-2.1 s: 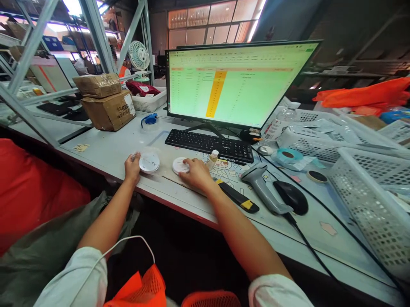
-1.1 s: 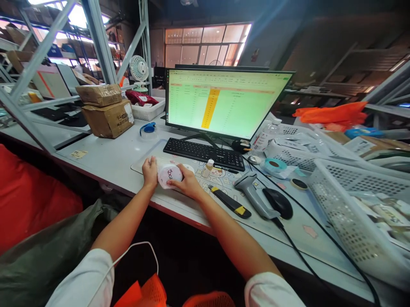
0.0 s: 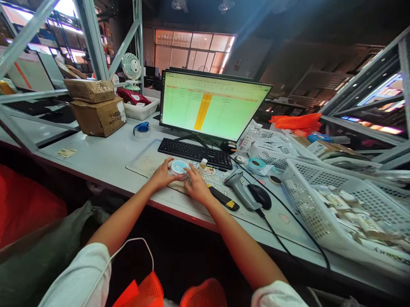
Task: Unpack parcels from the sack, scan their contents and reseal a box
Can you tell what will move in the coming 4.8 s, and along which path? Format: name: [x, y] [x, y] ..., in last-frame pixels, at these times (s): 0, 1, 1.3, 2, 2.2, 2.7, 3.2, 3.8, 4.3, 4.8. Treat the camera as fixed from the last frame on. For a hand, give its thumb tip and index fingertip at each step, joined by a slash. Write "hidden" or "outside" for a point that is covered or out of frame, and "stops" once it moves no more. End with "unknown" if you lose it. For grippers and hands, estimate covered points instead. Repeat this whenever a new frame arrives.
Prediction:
round tin with blue label: [179, 166] [183, 168] [169, 160] [162, 163] stops
small bottle with white cap: [202, 166] [202, 166] [202, 166] [201, 168] [201, 169] [201, 170] [191, 167] [195, 165] [205, 169] [331, 196]
grey barcode scanner: [241, 189] [208, 178] [210, 172] [193, 162] [210, 160] [240, 178] [223, 178] [232, 180] [234, 188] [234, 188]
left hand: [180, 177]/[173, 160] [182, 181]/[182, 170] [171, 168]/[167, 160] [164, 169]/[163, 164] [151, 170]/[157, 166] [207, 165]/[206, 162] [186, 161]/[190, 162] [197, 162]/[199, 160] [208, 170]/[212, 165] [164, 175]/[161, 158]
right hand: [187, 182]/[184, 168] [212, 189]/[209, 185] [214, 183]/[212, 180] [191, 169]/[200, 172] [211, 169]/[217, 174] [243, 189]/[249, 195] [226, 189]/[225, 187] [232, 187]/[235, 183] [202, 174]/[203, 166] [340, 192]/[337, 194]

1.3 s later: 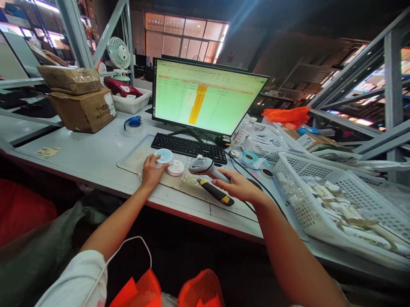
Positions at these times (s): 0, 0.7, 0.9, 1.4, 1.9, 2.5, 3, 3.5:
round tin with blue label: [163, 157] [156, 160] stops
small bottle with white cap: [199, 158] [198, 162] [197, 163] [196, 166] [186, 163] [190, 161] [201, 165] [322, 188]
grey barcode scanner: [206, 169] [188, 158] [206, 157] [237, 174] [219, 174] [227, 175] [229, 182] [229, 182]
left hand: [166, 165]/[161, 156] [158, 166]/[157, 161] [144, 168]/[151, 163] [203, 161]/[202, 158] [181, 157]/[185, 158] [192, 158]/[195, 155] [204, 166]/[208, 160] [158, 172]/[154, 154]
right hand: [210, 180]/[208, 177] [187, 166]/[196, 169] [207, 166]/[214, 170] [240, 186]/[245, 191] [223, 185]/[220, 183] [227, 182]/[230, 178] [197, 170]/[198, 163] [330, 184]/[327, 186]

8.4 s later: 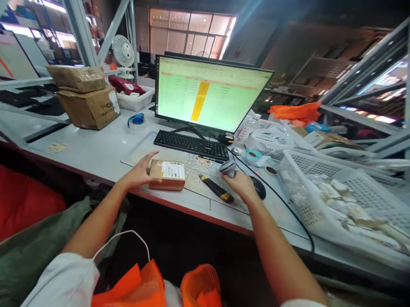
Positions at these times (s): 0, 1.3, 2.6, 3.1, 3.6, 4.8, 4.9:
small brown cardboard box: [167, 175] [172, 178] [163, 165] [162, 165] [168, 176] [165, 168] [163, 167]
left hand: [165, 181]/[161, 153] [166, 186]/[171, 157] [154, 167]/[148, 152] [156, 170]/[149, 153] [154, 180]/[158, 167] [158, 177]/[148, 158] [158, 176]/[147, 157]

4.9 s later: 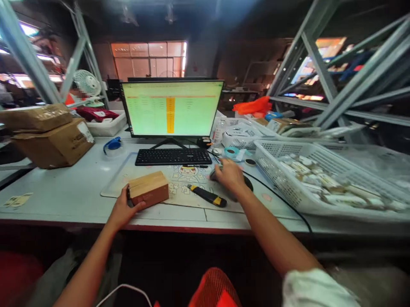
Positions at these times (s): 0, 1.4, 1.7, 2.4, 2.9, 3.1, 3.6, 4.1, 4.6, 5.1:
grey barcode scanner: [217, 175] [223, 182] stops
small brown cardboard box: [149, 189] [149, 188] [146, 188] [148, 189] [150, 190] [150, 192] [152, 197] [153, 190] [155, 186] [144, 182]
black and yellow utility knife: [208, 195] [208, 195] [208, 195] [208, 195] [188, 190] [184, 190] [178, 192] [183, 200] [182, 184] [169, 209]
left hand: [145, 200]/[130, 183] [144, 201]/[130, 183] [142, 200]/[128, 182] [146, 204]/[133, 183] [145, 208]/[134, 183] [145, 208]/[134, 182] [144, 210]/[136, 185] [145, 206]/[134, 179] [156, 197]/[152, 171] [152, 192]/[139, 170]

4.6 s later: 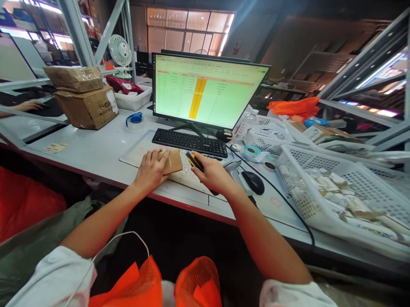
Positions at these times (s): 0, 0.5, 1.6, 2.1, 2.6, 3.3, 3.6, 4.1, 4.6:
small brown cardboard box: [169, 162] [161, 156] [169, 166] [170, 169] [169, 168] [163, 170] [165, 170] [170, 171] [172, 168]
black and yellow utility knife: [197, 165] [179, 184] [187, 161] [191, 172] [208, 173] [170, 159] [210, 172] [216, 181] [224, 191]
left hand: [168, 172]/[170, 148] [165, 167]/[157, 144] [170, 174]/[167, 153] [169, 178]/[170, 158] [167, 174]/[157, 150] [152, 178]/[151, 155] [155, 178]/[152, 155] [167, 178]/[166, 167] [169, 174]/[167, 167]
right hand: [193, 168]/[190, 153] [186, 186]/[179, 174] [188, 168]/[184, 154] [194, 182]/[189, 165] [203, 178]/[196, 163] [180, 165]/[167, 162] [216, 177]/[208, 173] [182, 161]/[179, 155] [172, 153]/[173, 157]

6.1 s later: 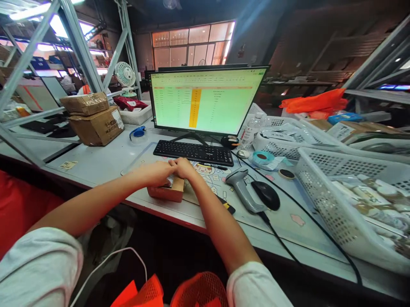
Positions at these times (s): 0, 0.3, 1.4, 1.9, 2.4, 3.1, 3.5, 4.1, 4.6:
bubble-wrapped pinkish item: [169, 181] [168, 182] hidden hidden hidden [156, 175] [156, 180] [156, 185] [155, 180]

